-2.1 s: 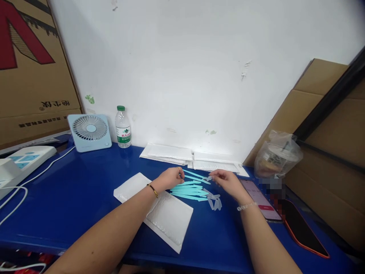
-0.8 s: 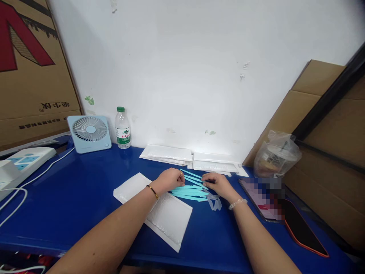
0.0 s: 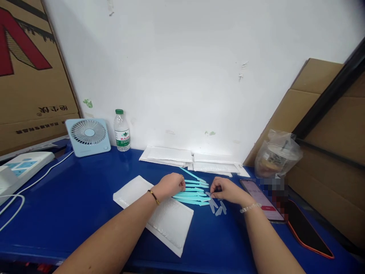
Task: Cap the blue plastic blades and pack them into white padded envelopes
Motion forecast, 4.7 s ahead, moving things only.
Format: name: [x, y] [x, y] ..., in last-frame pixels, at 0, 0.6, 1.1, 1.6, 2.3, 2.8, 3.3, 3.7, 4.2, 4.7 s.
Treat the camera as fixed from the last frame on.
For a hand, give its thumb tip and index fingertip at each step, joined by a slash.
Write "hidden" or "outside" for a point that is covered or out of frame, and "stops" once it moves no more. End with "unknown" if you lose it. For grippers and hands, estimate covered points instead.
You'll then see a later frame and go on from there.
clear plastic cap: hidden hidden hidden hidden [212, 207] [212, 207] [212, 207] [210, 205] [208, 185] [207, 181]
left hand: [181, 188]/[184, 192] [185, 185]/[185, 188] [187, 188]/[190, 175] [190, 194]/[187, 191] [188, 187]/[186, 191] [190, 185]/[187, 189] [187, 186]/[185, 184] [188, 195]/[188, 192] [184, 189]/[186, 191] [190, 185]/[189, 188]
right hand: [212, 196]/[212, 194] [204, 188]/[205, 189] [199, 186]/[196, 183] [216, 201]/[215, 199] [211, 190]/[211, 190] [211, 189]/[211, 189] [212, 197]/[210, 195] [210, 207]/[210, 205] [212, 182]/[210, 181] [211, 177]/[214, 183]

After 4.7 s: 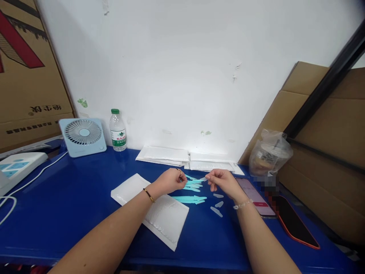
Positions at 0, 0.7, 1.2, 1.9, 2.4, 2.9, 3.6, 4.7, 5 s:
blue plastic blade: hidden [191, 201] [191, 201] [191, 201] [191, 201] [191, 201] [191, 180] hidden hidden
blue plastic blade: hidden hidden [190, 197] [190, 197] [192, 192] [193, 186] hidden hidden hidden
clear plastic cap: [217, 212] [217, 212] [217, 212] [217, 212] [217, 212] [217, 212] [208, 180] hidden hidden
clear plastic cap: [219, 204] [219, 204] [219, 204] [219, 204] [211, 193] [199, 186] hidden hidden hidden
clear plastic cap: [218, 196] [217, 193] [209, 189] hidden hidden hidden hidden hidden hidden
left hand: [186, 184]/[185, 186] [188, 195]/[188, 188] [185, 189]/[183, 193] [188, 191]/[188, 185] [185, 192]/[184, 194] [186, 187]/[185, 189] [188, 189]/[188, 192] [186, 193]/[186, 176] [184, 193]/[183, 187]
right hand: [207, 176]/[210, 181] [221, 198]/[220, 195] [211, 192]/[210, 193] [209, 191]/[208, 187] [212, 196]/[213, 195] [201, 189]/[202, 189] [209, 178]/[209, 175] [190, 196]/[189, 176] [193, 193]/[190, 187]

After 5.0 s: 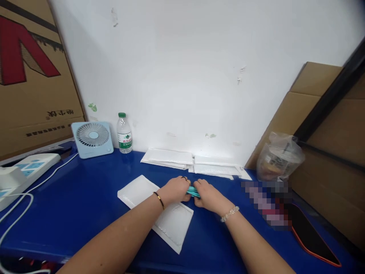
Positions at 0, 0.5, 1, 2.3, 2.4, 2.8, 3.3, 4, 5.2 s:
white padded envelope: [163, 218] [163, 218] [163, 218] [166, 251] [168, 263] [178, 212] [179, 200] [189, 189] [179, 249]
bunch of blue plastic blades: [193, 192] [192, 191] [201, 187] [225, 183] [226, 182] [235, 178] [237, 178] [234, 239] [216, 226]
left hand: [188, 196]/[187, 190] [189, 191]/[189, 187] [198, 194]/[196, 194] outside/[181, 219] outside/[183, 222] [160, 273]/[183, 199] [170, 210]/[173, 178] [179, 170]/[190, 172] [186, 183]/[189, 189]
right hand: [197, 197]/[194, 190] [196, 193]/[194, 187] [213, 172]/[201, 164] [219, 170]/[216, 180] [222, 170]/[217, 179] [229, 168]/[223, 175] [225, 169]/[224, 171] [213, 228]/[206, 217] [193, 225]/[189, 219]

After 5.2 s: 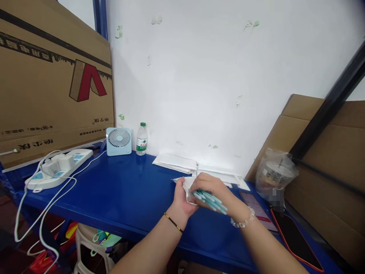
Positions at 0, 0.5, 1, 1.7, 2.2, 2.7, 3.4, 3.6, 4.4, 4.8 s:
white padded envelope: [186, 185] [189, 184] [187, 186] [174, 171] [176, 155] [180, 157] stops
white padded envelope: [221, 174] [221, 174] [221, 174] [221, 174] [221, 174] [216, 157] [181, 174] [182, 169] [162, 149] [141, 177]
bunch of blue plastic blades: [208, 200] [195, 187] [191, 187] hidden hidden hidden hidden hidden hidden hidden
bunch of blue plastic blades: hidden hidden hidden hidden hidden hidden hidden [204, 198] [188, 194] [193, 199]
left hand: [190, 178]/[192, 181] [188, 175]/[196, 173] [185, 175]/[195, 175] [174, 167]/[182, 167] [170, 158]/[174, 159] [186, 168]/[184, 167] [175, 156]/[172, 151] [175, 152]/[172, 145] [173, 148]/[171, 131] [173, 195]/[178, 169]
right hand: [193, 199]/[191, 196] [197, 190]/[196, 178] [201, 195]/[199, 197] [196, 180]/[194, 179] [200, 160]/[199, 160] [229, 164]/[229, 163] [211, 179]/[204, 178] [201, 193]/[198, 180] [192, 200]/[186, 187] [210, 192]/[207, 189]

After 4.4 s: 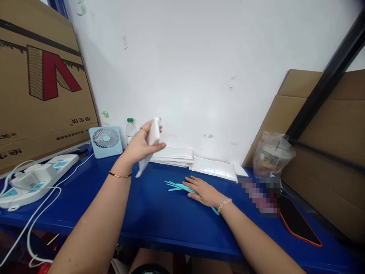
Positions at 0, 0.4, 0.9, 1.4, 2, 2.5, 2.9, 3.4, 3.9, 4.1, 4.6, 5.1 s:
white padded envelope: [149, 146] [133, 178] stops
bunch of blue plastic blades: [185, 189] [191, 194] [194, 194] [191, 197] stops
blue plastic blade: hidden hidden [187, 179] [194, 183] [192, 180] [192, 178] [192, 177] [192, 177] hidden hidden hidden hidden
blue plastic blade: hidden hidden hidden [195, 203] [195, 203] [195, 203] [193, 190] [193, 181] hidden hidden hidden hidden
clear plastic cap: hidden hidden hidden hidden [201, 175] [207, 169] stops
left hand: [161, 143]/[158, 124] [170, 193]/[173, 164] [201, 235]/[203, 200] [188, 182]/[189, 181] [186, 178]/[186, 179] [190, 181]/[191, 178] [192, 185]/[187, 187] [187, 181]/[188, 176] [193, 184]/[191, 182] [195, 188]/[194, 188] [188, 184]/[189, 182] [192, 184]/[190, 188]
right hand: [189, 196]/[183, 182] [208, 185]/[205, 181] [205, 191]/[201, 188] [207, 194]/[206, 192] [200, 183]/[201, 184] [206, 190]/[206, 187] [206, 189]/[206, 188] [206, 184]/[207, 181] [211, 196]/[211, 191] [208, 192]/[210, 190] [213, 198]/[214, 194] [212, 189]/[210, 190]

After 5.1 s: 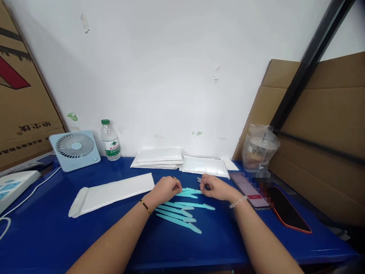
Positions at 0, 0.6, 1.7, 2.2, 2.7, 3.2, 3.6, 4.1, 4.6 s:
left hand: [182, 189]/[181, 194] [180, 194]/[179, 185] [179, 192]/[180, 184] [178, 199]/[179, 190] [178, 210]/[176, 206] [182, 196]/[178, 195] [179, 197]/[176, 193] [182, 205]/[181, 201] [180, 192]/[180, 195]
right hand: [204, 192]/[202, 193] [207, 192]/[207, 190] [207, 190]/[207, 184] [202, 191]/[199, 186] [193, 207]/[193, 202] [197, 195]/[198, 194] [203, 194]/[205, 191] [189, 206]/[191, 206] [193, 194]/[195, 196]

